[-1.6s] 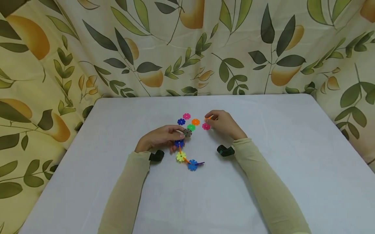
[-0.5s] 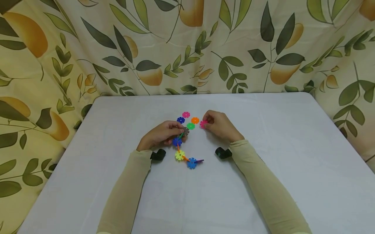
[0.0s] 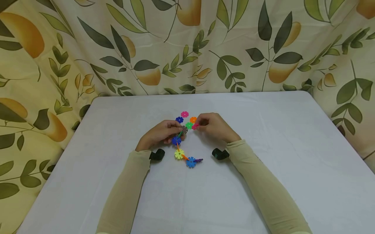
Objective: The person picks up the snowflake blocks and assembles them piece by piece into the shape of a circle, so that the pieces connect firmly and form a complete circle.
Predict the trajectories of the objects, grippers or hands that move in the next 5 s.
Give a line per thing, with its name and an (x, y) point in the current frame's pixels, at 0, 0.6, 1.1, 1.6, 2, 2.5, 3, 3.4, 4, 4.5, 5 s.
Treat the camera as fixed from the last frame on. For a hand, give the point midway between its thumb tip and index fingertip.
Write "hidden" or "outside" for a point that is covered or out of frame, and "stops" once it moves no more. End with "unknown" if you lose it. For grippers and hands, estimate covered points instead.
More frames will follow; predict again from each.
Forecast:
magenta snowflake block: (196, 127) (191, 128) (189, 130) (186, 129) (181, 131) (178, 132) stops
light green snowflake block: (189, 125) (189, 125) (189, 125) (189, 125) (189, 125) (188, 125) (194, 127) (192, 125) (187, 126) (183, 128) (181, 131)
left hand: (189, 131) (190, 131) (189, 132) (187, 132) (185, 132) (185, 135) (185, 133) (185, 134) (185, 135) (186, 135) (185, 138)
right hand: (203, 127) (199, 129) (196, 131) (195, 128) (196, 119) (196, 125) (203, 125) (200, 123) (195, 125) (191, 127) (189, 130)

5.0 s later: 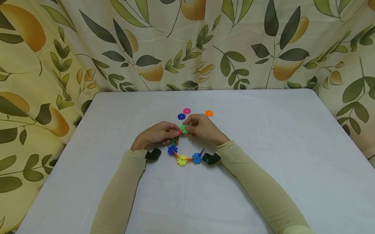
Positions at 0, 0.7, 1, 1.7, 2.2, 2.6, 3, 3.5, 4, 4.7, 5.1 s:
orange snowflake block: (209, 113) hidden hidden (209, 113) (213, 116) (209, 117) (200, 120) (189, 127) (186, 129) (184, 131) (183, 131)
right hand: (192, 128) (198, 119) (209, 112) (216, 114) (220, 116) (216, 117) (208, 121) (197, 127) (194, 130) (193, 132) (193, 127)

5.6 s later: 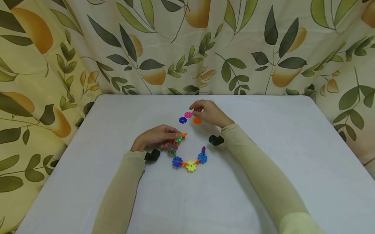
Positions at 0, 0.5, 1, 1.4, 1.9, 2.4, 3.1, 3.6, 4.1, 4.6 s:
light green snowflake block: (179, 139) (178, 140) (178, 140) (178, 140) (178, 140) (177, 141) (176, 141) (176, 141) (174, 140) (171, 141)
pink snowflake block: (188, 115) (187, 115) (190, 115) (192, 116) (192, 127) (188, 132) (186, 134) (187, 133) (185, 133) (182, 133)
right hand: (198, 112) (195, 113) (197, 115) (199, 114) (198, 124) (194, 130) (192, 132) (195, 126) (195, 119) (188, 119)

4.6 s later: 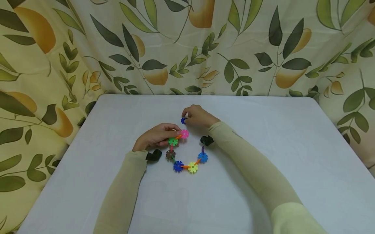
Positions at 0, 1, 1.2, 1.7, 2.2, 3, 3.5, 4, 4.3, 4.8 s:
magenta snowflake block: (172, 148) (171, 149) (172, 149) (172, 147) (172, 148) (173, 149) (171, 154) (170, 158) stops
light green snowflake block: (173, 142) (172, 142) (172, 142) (173, 141) (173, 141) (173, 141) (170, 146) (168, 151) stops
orange snowflake block: (179, 137) (178, 137) (178, 137) (179, 136) (178, 136) (178, 136) (175, 141) (172, 144) stops
pink snowflake block: (185, 134) (184, 134) (184, 134) (184, 132) (183, 133) (183, 133) (179, 138) (176, 142) stops
dark blue snowflake block: (183, 120) (193, 124) (194, 126) (193, 129) (189, 132) (188, 132) (185, 135) stops
right hand: (191, 119) (200, 126) (201, 128) (199, 133) (197, 135) (196, 132) (207, 120) (206, 122) (209, 124) (207, 125)

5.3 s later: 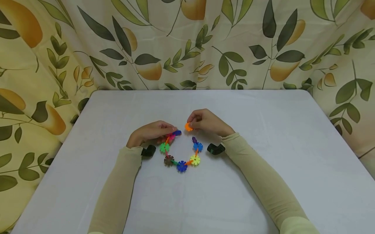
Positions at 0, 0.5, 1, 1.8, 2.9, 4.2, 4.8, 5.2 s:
multicolored snowflake block chain: (181, 151) (181, 151) (181, 150) (181, 150) (185, 141) stops
magenta snowflake block: (166, 154) (167, 154) (167, 154) (166, 155) (175, 149) (185, 152) stops
light green snowflake block: (164, 148) (164, 148) (164, 148) (164, 149) (170, 145) (179, 151) stops
orange snowflake block: (167, 140) (167, 140) (167, 140) (166, 142) (170, 138) (176, 144) stops
dark blue snowflake block: (178, 133) (177, 133) (178, 133) (176, 134) (173, 126) (178, 131) stops
orange snowflake block: (189, 127) (185, 130) (184, 130) (181, 132) (176, 122) (182, 127) stops
right hand: (196, 125) (192, 128) (192, 127) (188, 129) (200, 127) (198, 127) stops

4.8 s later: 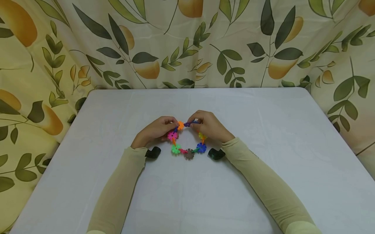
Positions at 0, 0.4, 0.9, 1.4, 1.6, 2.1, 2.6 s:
multicolored snowflake block chain: (187, 140) (186, 140) (186, 141) (185, 142) (185, 136) (191, 122) (193, 116)
magenta snowflake block: (182, 151) (181, 152) (181, 153) (179, 154) (176, 147) (179, 127) (181, 114)
light green snowflake block: (176, 150) (175, 149) (175, 150) (173, 151) (170, 143) (177, 121) (182, 110)
orange snowflake block: (174, 142) (173, 142) (173, 143) (171, 144) (171, 136) (179, 115) (187, 106)
pink snowflake block: (173, 136) (172, 136) (171, 137) (170, 137) (171, 129) (183, 110) (192, 105)
dark blue snowflake block: (176, 129) (176, 130) (175, 131) (174, 131) (176, 124) (189, 109) (198, 105)
orange snowflake block: (180, 125) (180, 126) (181, 128) (180, 128) (182, 121) (195, 108) (204, 107)
left hand: (185, 127) (186, 127) (185, 129) (187, 127) (185, 121) (179, 114) (177, 106)
right hand: (196, 125) (195, 125) (194, 127) (193, 127) (195, 123) (206, 112) (212, 112)

